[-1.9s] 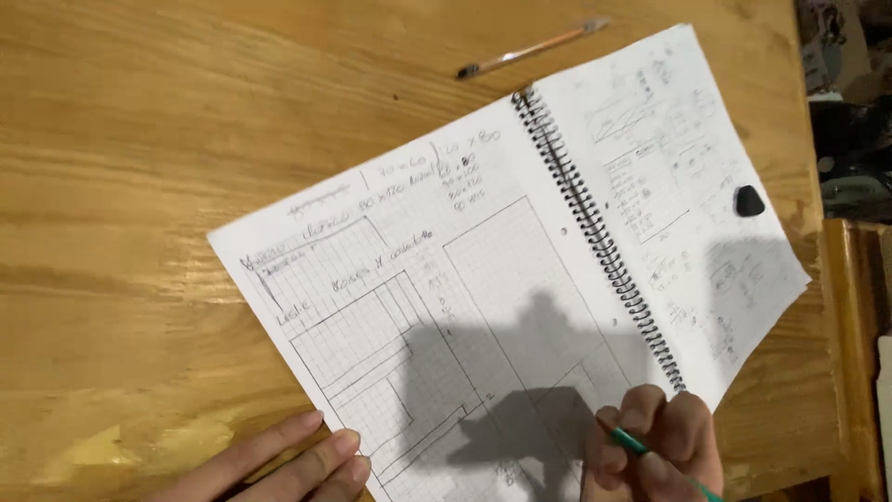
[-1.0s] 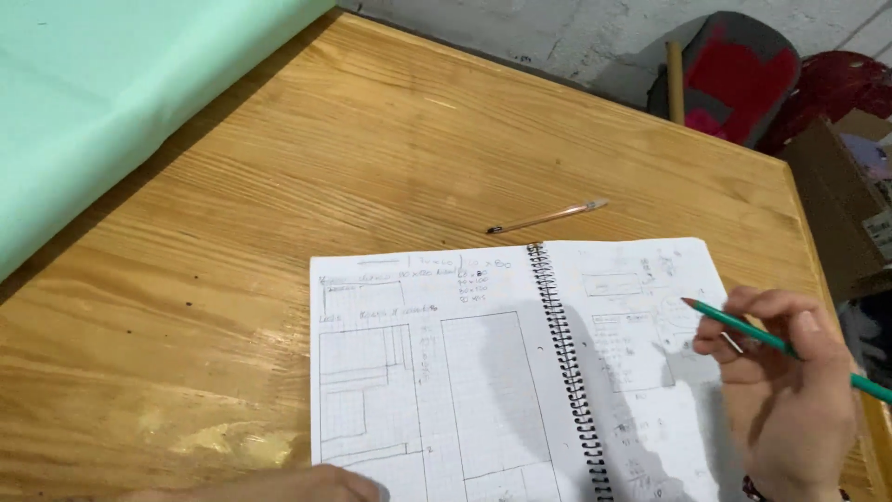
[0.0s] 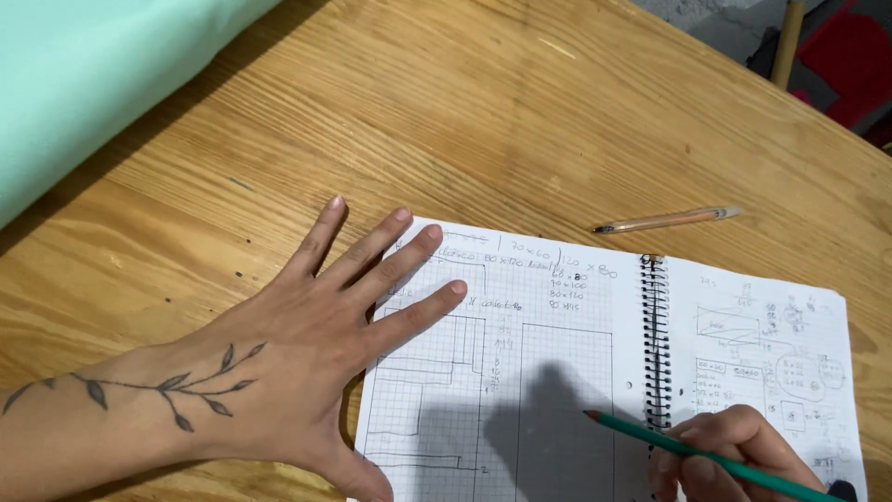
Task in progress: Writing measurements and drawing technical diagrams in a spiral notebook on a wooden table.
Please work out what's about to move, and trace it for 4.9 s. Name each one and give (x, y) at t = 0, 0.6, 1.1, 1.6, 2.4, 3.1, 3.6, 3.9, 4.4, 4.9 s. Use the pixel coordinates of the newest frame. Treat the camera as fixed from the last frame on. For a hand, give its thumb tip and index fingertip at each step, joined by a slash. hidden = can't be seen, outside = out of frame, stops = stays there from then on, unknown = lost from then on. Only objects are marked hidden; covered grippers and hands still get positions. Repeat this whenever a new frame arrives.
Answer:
green pencil: (711, 459) (725, 492) (591, 360) (600, 353) (591, 387) (576, 394) (566, 399) (559, 407) (548, 403) (541, 414)
left hand: outside/(466, 286) outside/(479, 295) outside/(460, 286) (383, 494)/(454, 284) (388, 490)/(452, 284) outside/(450, 282) stops
right hand: (687, 458)/(680, 445) (741, 498)/(660, 441) (577, 353)/(578, 370) (503, 377)/(521, 385) (477, 401)/(499, 412) (470, 399)/(487, 414) (466, 402)/(481, 411) (462, 408)/(471, 416) (468, 396)/(472, 401) (462, 419)/(463, 420)

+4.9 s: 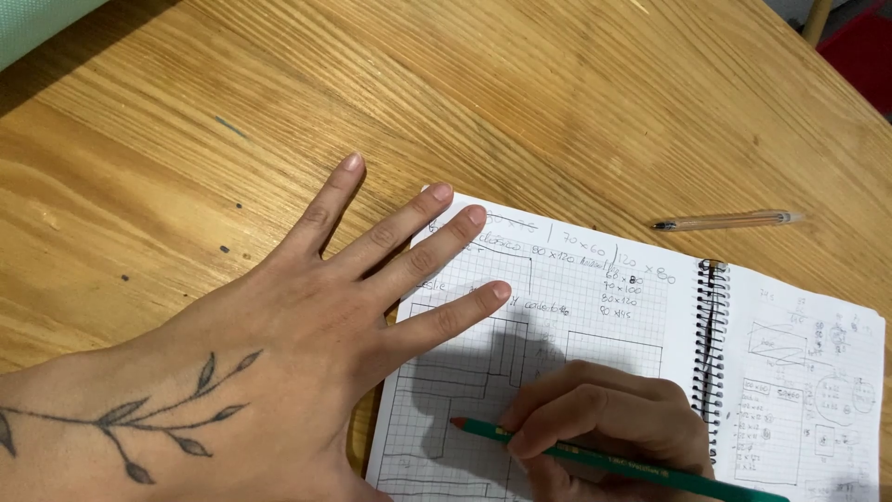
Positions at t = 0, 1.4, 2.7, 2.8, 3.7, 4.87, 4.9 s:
green pencil: (623, 464) (658, 363) (648, 415) (647, 416) (648, 425) (645, 438) (645, 438)
left hand: outside/(512, 289) outside/(534, 315) outside/(513, 289) stops
right hand: (520, 461)/(515, 457) (576, 380)/(606, 368) (549, 426)/(579, 431) (549, 430)/(576, 432) (545, 428)/(576, 444) (550, 467)/(565, 466) (550, 466)/(567, 466)

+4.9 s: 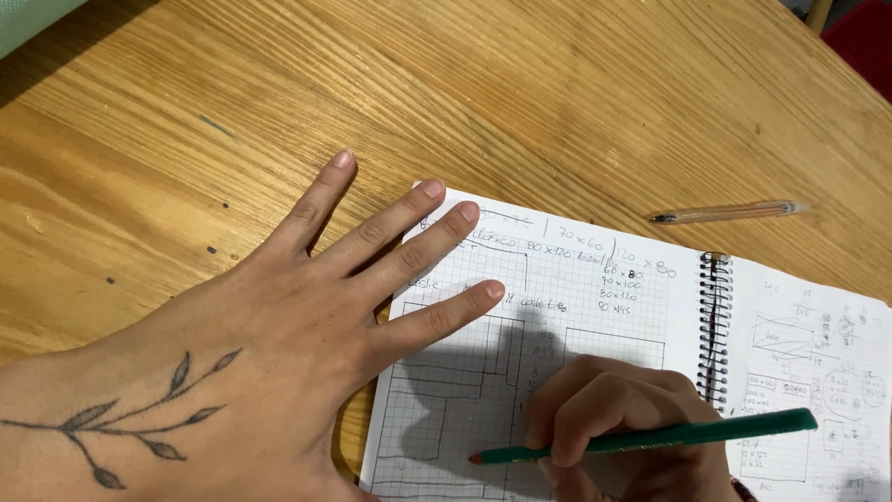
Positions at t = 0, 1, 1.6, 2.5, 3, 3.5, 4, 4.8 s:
green pencil: (644, 439) (667, 366) (679, 352) (716, 370) (694, 389) (680, 394) (670, 400) (671, 402)
left hand: outside/(508, 283) outside/(523, 306) outside/(523, 306) outside/(518, 303) outside/(519, 303) outside/(521, 306) outside/(522, 307) outside/(514, 306)
right hand: (546, 469)/(564, 468) (606, 380)/(610, 381) (645, 388)/(589, 422) (706, 374)/(602, 407) (595, 383)/(578, 377) (579, 397)/(578, 380) (569, 409)/(578, 393) (568, 413)/(582, 405)

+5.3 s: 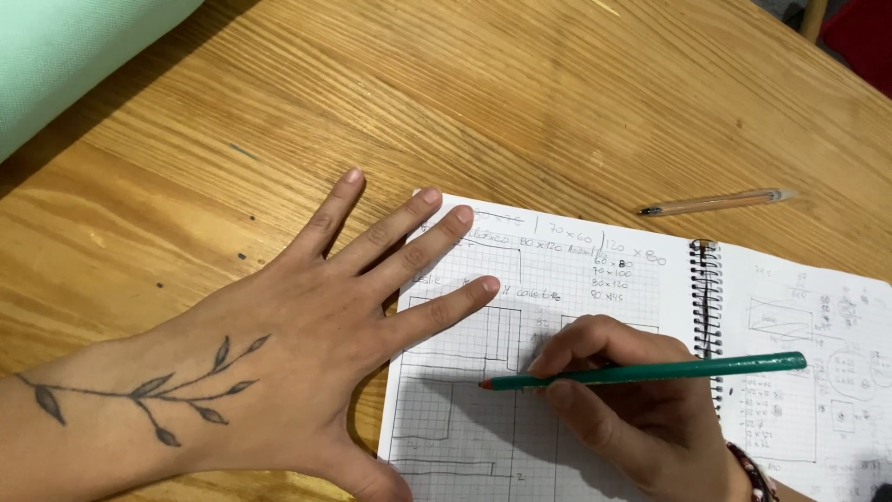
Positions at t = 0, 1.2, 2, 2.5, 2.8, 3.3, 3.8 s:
green pencil: (644, 372) (631, 400) (628, 406) (626, 417) (619, 423) (654, 390) (651, 386)
right hand: (557, 385)/(541, 379) (551, 418)/(535, 421) (544, 421)/(527, 426) (539, 424)/(530, 443) (537, 431)/(518, 446) (584, 428)/(591, 456) (590, 426)/(592, 449)

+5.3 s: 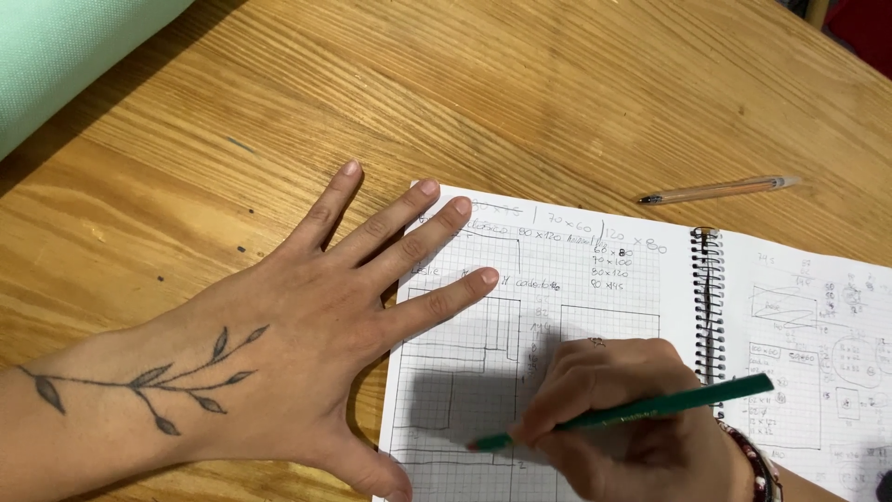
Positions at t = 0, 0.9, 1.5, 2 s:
green pencil: (622, 414) (672, 340) (676, 330) (674, 329)
left hand: outside/(496, 275) outside/(498, 273) (392, 465)/(453, 198) (389, 454)/(449, 190)
right hand: (530, 424)/(518, 430) (606, 361)/(603, 395) (640, 328)/(625, 391) (636, 325)/(619, 387)

